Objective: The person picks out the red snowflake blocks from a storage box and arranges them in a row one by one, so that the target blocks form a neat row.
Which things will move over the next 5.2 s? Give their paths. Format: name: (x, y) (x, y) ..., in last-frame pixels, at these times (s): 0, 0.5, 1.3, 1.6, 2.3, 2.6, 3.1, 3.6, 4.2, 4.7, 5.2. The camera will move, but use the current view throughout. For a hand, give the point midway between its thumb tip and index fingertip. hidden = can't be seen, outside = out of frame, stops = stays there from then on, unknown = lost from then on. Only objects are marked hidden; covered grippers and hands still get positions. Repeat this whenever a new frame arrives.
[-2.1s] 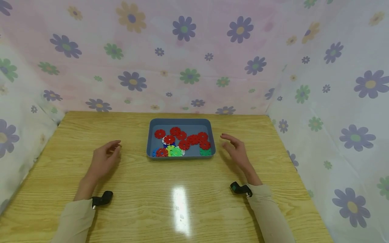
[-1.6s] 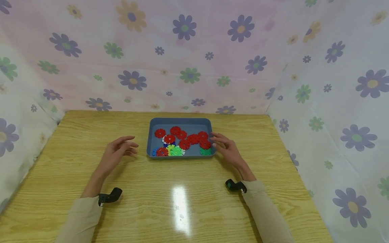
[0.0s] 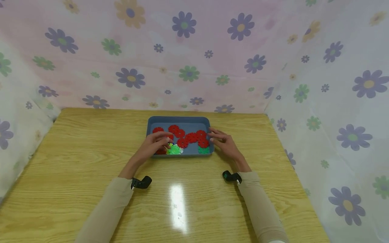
red snowflake block: (183, 143) (183, 143) (183, 143) (183, 143) (184, 146) (183, 144) (182, 141) (180, 137) (159, 151) (134, 159) (121, 164)
left hand: (173, 138) (181, 138) (186, 143) (187, 142) (187, 145) (186, 145) (187, 138) (183, 135) (160, 149) (135, 158) (123, 164)

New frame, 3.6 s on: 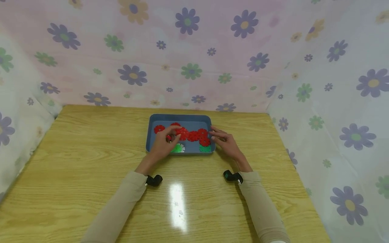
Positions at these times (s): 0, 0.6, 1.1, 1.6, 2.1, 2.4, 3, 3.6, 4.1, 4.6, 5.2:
red snowflake block: (181, 135) (161, 149) (135, 157) (122, 162) stops
left hand: (185, 133) (162, 146) (136, 155) (124, 161) (121, 163) (122, 164) (123, 164) (123, 164) (123, 164) (121, 161) (129, 146)

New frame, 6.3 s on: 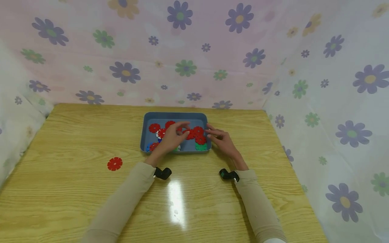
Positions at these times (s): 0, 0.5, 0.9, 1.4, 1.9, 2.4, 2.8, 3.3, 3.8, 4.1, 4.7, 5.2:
red snowflake block: (190, 134) (189, 135) (189, 137) (189, 135) (189, 132) (186, 134) (178, 141) (153, 156) (140, 159) (136, 163) (128, 164) (129, 164)
left hand: (194, 128) (195, 132) (196, 137) (197, 135) (196, 130) (194, 133) (182, 143) (156, 158) (141, 159) (140, 164) (137, 165) (134, 164)

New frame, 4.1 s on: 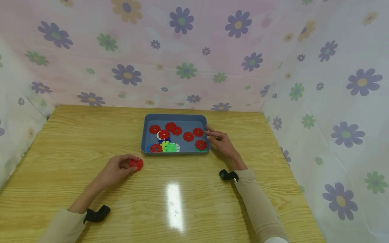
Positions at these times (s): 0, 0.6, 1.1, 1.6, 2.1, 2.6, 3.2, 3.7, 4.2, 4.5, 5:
red snowflake block: (137, 163) (128, 164) (129, 165) stops

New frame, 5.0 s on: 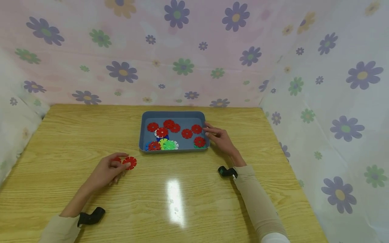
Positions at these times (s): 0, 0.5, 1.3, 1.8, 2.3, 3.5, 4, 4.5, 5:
red snowflake block: (154, 146) (154, 146) (155, 146) (158, 144) (160, 143) (163, 141) (164, 139) (165, 134) (164, 135)
left hand: (132, 161) (142, 144) (161, 140) (165, 144) (167, 143) (168, 142) (170, 138) (170, 134) (166, 135)

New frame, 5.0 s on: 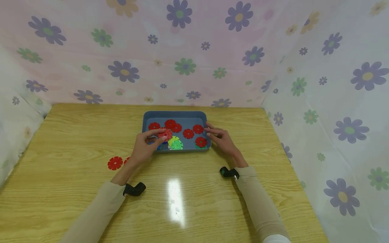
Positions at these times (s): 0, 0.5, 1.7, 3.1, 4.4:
red snowflake block: (166, 135) (158, 155) (147, 166) (145, 162) hidden
left hand: (168, 135) (162, 156) (150, 167) (149, 163) (176, 150)

